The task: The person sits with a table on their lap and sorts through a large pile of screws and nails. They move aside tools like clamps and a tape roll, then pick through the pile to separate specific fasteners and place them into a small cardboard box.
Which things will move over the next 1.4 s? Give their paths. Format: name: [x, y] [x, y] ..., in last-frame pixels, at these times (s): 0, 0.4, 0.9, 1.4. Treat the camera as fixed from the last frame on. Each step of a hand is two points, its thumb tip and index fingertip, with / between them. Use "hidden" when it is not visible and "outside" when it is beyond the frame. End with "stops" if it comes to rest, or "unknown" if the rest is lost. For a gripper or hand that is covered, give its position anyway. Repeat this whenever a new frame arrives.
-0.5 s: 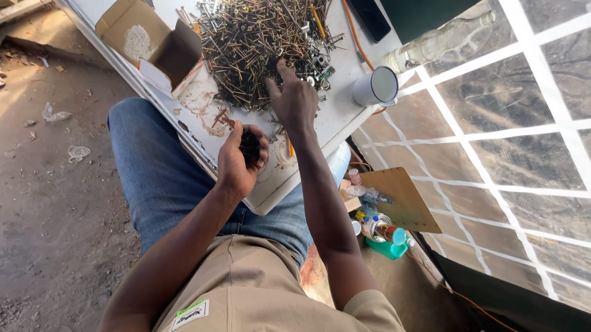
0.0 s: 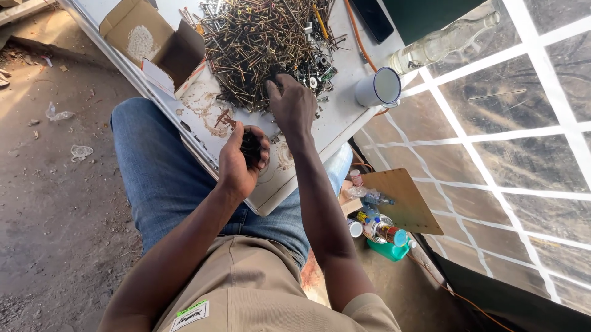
single dark screw: hidden [265, 93] [284, 96] [260, 132]
right hand: [269, 83]/[274, 79] [265, 101]/[263, 99] [289, 97]/[286, 97] [257, 137]/[262, 130]

